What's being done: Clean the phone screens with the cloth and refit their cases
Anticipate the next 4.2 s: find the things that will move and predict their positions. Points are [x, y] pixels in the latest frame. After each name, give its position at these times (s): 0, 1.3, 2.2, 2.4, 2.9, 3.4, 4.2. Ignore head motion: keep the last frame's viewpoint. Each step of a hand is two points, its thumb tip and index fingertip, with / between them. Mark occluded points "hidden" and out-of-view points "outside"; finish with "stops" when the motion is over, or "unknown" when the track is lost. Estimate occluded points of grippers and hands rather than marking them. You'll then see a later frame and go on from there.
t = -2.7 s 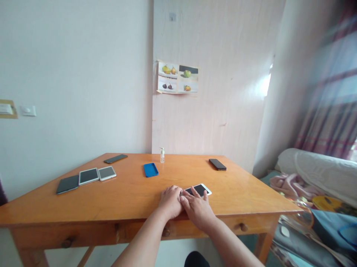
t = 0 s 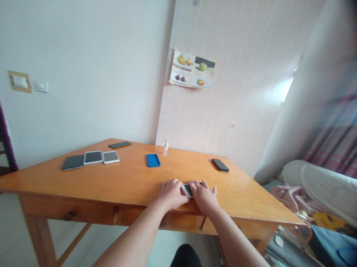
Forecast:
small cleaning wipe: hidden [188, 188] [201, 187] [197, 188] [190, 191] [190, 192] hidden
right hand: [193, 186]/[189, 184] [191, 192]/[187, 189] [199, 193]/[198, 188] [191, 197]/[188, 192] [194, 197]/[191, 192] [193, 200]/[191, 194] [203, 193]/[201, 189]

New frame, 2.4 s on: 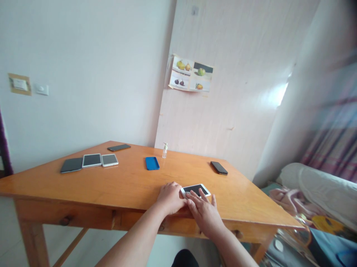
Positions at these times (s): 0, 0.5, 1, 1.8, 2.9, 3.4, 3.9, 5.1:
small cleaning wipe: [197, 191] [190, 194] [190, 196] hidden hidden hidden hidden hidden
right hand: [191, 200]/[188, 195] [194, 200]/[190, 195] [193, 203]/[190, 197] [202, 196]/[200, 192] [197, 192]/[195, 189] [200, 188]/[198, 187] [194, 188]/[192, 187] [197, 185]/[195, 184]

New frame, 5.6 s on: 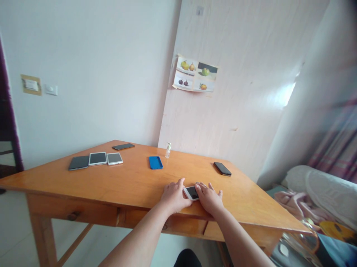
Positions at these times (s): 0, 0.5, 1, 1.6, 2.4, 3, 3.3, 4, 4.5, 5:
small cleaning wipe: hidden hidden hidden hidden [201, 188] [194, 190] [199, 189] [207, 190] stops
right hand: [197, 186]/[195, 185] [193, 189]/[190, 187] [191, 189]/[187, 187] [194, 191]/[192, 188] [198, 191]/[197, 189] [194, 195]/[191, 192] [198, 193]/[196, 190] [204, 195]/[203, 190] stops

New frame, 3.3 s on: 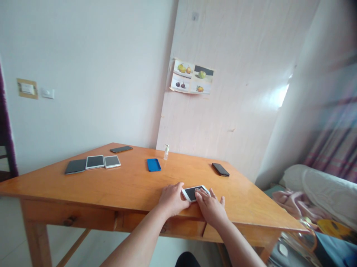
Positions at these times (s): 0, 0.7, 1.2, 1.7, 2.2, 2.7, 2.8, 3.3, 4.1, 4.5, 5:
small cleaning wipe: [197, 190] [205, 191] [206, 192] [205, 191] [203, 193] [196, 194] [202, 192] [199, 193] [195, 193] [204, 191] [198, 192]
right hand: [197, 195]/[195, 192] [203, 196]/[201, 192] [203, 198]/[203, 193] [203, 197]/[202, 193] [202, 200]/[200, 195] [198, 200]/[195, 196] [201, 198]/[199, 194] [199, 198]/[197, 195] [194, 201]/[193, 195] [202, 195]/[201, 192] [198, 197]/[197, 192]

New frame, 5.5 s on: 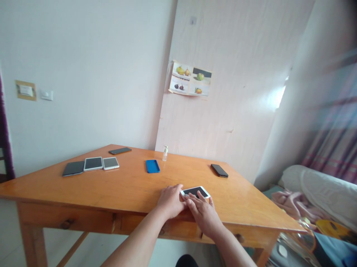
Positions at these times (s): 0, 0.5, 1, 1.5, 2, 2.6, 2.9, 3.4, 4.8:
small cleaning wipe: [186, 196] [189, 194] [199, 191] [199, 191] [190, 194] [187, 195] [197, 191] [199, 190] [188, 194]
right hand: [190, 201]/[185, 197] [190, 199]/[187, 196] [197, 196]/[196, 192] [198, 195]/[196, 192] [191, 198]/[188, 196] [189, 200]/[185, 196] [195, 196]/[194, 193] [197, 195]/[195, 192] [189, 199]/[186, 195]

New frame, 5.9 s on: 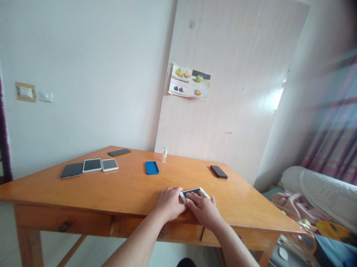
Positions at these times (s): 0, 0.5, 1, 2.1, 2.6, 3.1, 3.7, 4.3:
small cleaning wipe: [189, 194] [190, 194] [191, 194] [191, 193] [191, 194] [189, 195] [197, 194] [197, 192]
right hand: [188, 200]/[187, 196] [189, 198]/[188, 196] [190, 199]/[189, 195] [190, 200]/[190, 195] [190, 202]/[190, 196] [191, 199]/[188, 197] [196, 196]/[194, 195] [196, 194]/[194, 191]

